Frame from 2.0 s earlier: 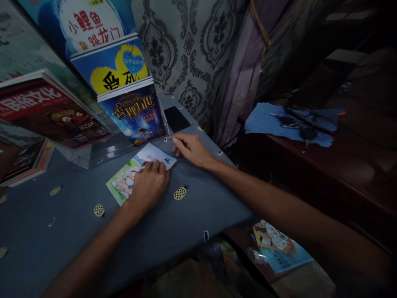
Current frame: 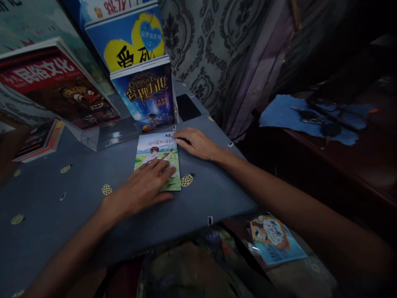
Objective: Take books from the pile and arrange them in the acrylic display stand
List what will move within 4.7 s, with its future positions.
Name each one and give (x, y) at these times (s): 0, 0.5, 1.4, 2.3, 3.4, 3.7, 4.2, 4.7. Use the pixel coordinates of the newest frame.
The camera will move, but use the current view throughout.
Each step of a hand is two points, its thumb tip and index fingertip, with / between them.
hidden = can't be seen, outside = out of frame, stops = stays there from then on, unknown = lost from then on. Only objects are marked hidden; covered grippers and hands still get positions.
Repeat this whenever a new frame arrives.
pale blue and green book with a boy playing guitar: (158, 159) (158, 159) (157, 160) (154, 164) (146, 153) (150, 153) (148, 151) (127, 149)
left hand: (172, 191)/(176, 172) (170, 188)/(169, 185) (164, 177)/(169, 177) (136, 150)/(138, 147) (114, 165)/(119, 150) (126, 172)/(136, 158) (124, 169)/(131, 156) unknown
right hand: (174, 140)/(169, 140) (167, 155)/(166, 143) (174, 192)/(161, 150) (173, 192)/(162, 152) (170, 156)/(163, 151) (169, 156)/(167, 153) (168, 155)/(165, 153) (145, 150)/(147, 153)

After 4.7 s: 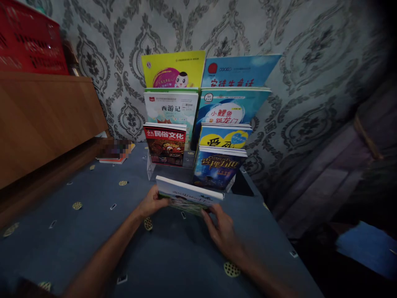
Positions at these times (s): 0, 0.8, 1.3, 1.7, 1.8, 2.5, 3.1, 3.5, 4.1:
pale blue and green book with a boy playing guitar: (186, 199) (165, 174) (167, 148) (166, 140) (168, 139) stops
right hand: (203, 211)/(202, 213) (185, 178)/(178, 171) (186, 155)/(181, 148) (185, 148)/(181, 142) (185, 149)/(180, 145) (184, 149)/(180, 140) (182, 151)/(179, 141) (182, 151)/(180, 144) (183, 151)/(180, 138)

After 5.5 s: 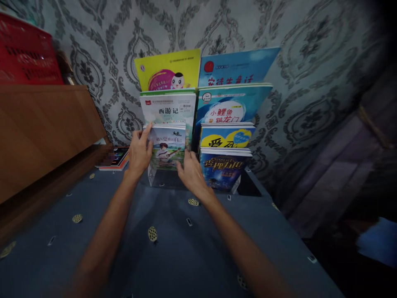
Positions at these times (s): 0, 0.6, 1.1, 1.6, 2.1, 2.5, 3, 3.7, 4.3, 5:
black and orange animal book with a lion cover: (114, 157) (114, 157) (114, 157) (114, 157) (114, 157) (114, 157) (112, 157) (110, 162) (110, 162) (125, 190)
left hand: (153, 139)/(151, 123) (151, 146)/(149, 134) (150, 147)/(151, 135) (149, 146)/(151, 135) (149, 145)/(151, 137) (147, 146)/(149, 136) (124, 162)/(122, 158) (119, 169)/(117, 164) (114, 165)/(113, 167) (128, 176)/(128, 177)
right hand: (178, 160)/(180, 147) (176, 158)/(181, 142) (179, 158)/(181, 141) (178, 159)/(182, 141) (179, 160)/(181, 142) (177, 163)/(184, 145) (165, 207)/(156, 195) (164, 209)/(156, 203) stops

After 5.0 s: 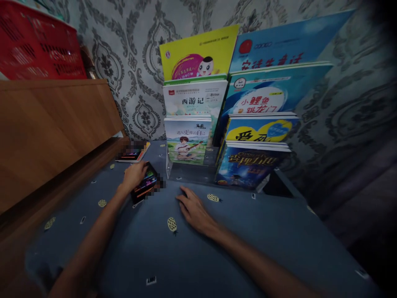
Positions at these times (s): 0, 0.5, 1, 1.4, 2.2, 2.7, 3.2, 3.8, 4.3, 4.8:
black and orange animal book with a lion cover: (144, 181) (144, 183) (159, 199) (186, 215) (243, 242) (243, 243) (250, 245) (261, 268) (279, 273) (279, 266)
left hand: (146, 168)/(146, 169) (139, 172)/(137, 170) (148, 186)/(143, 186) (170, 201)/(161, 201) (206, 220)/(206, 220) (209, 222)/(211, 217) (210, 222)/(210, 215) (229, 250)/(212, 240) (244, 257)/(237, 253) (269, 231)/(271, 219)
right hand: (181, 203)/(175, 199) (180, 203)/(173, 198) (192, 203)/(185, 193) (213, 204)/(205, 195) (222, 235)/(208, 217) (233, 238)/(228, 214) (267, 239)/(256, 219) (285, 237)/(278, 233) (286, 236)/(272, 225) (289, 236)/(274, 224)

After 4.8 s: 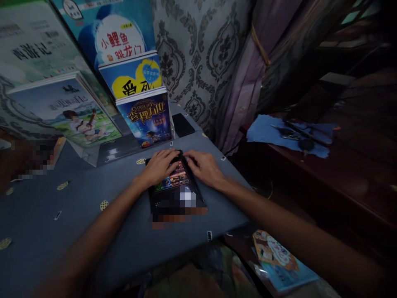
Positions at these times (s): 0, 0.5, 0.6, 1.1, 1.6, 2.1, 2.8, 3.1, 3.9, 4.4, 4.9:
black and orange animal book with a lion cover: (174, 182) (171, 186) (171, 186) (169, 187) (166, 193) (160, 195) (158, 174) (160, 166) (153, 188) (157, 188) (158, 188)
left hand: (178, 163)/(180, 154) (178, 163)/(177, 155) (176, 163)/(175, 155) (169, 164)/(166, 158) (158, 169)/(169, 162) (149, 182)/(162, 169) (139, 170)/(136, 164) (138, 162)/(133, 159) (124, 177)/(136, 169) (127, 175)/(134, 170) (131, 174)/(135, 169)
right hand: (187, 159)/(181, 156) (179, 201)/(179, 173) (183, 213)/(182, 181) (190, 212)/(185, 187) (191, 210)/(188, 191) (167, 236)/(159, 229) (177, 180)/(182, 150) (185, 173)/(177, 166) (156, 217)/(150, 207) (154, 169)/(148, 165) (164, 156)/(156, 156)

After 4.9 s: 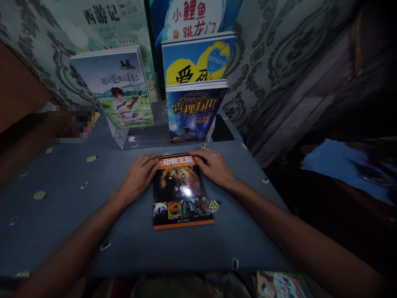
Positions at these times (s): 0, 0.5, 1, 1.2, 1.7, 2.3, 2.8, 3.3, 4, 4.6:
black and orange animal book with a lion cover: (181, 189) (180, 188) (179, 187) (179, 187) (182, 187) (183, 175) (183, 174) (182, 172) (184, 173) (184, 175)
left hand: (158, 166)/(162, 161) (178, 161)/(182, 156) (186, 165)/(192, 160) (189, 176)/(198, 171) (201, 230)/(208, 195) (199, 205)/(207, 180) (199, 204)/(209, 190) (204, 204)/(205, 194) (186, 213)/(197, 198) (157, 220)/(169, 209)
right hand: (195, 157)/(186, 154) (199, 154)/(188, 149) (199, 154)/(189, 149) (198, 156)/(188, 150) (198, 156)/(189, 150) (199, 153)/(189, 147) (198, 155)/(188, 149) (197, 157)/(187, 150) (193, 160)/(187, 154) (167, 256)/(162, 207)

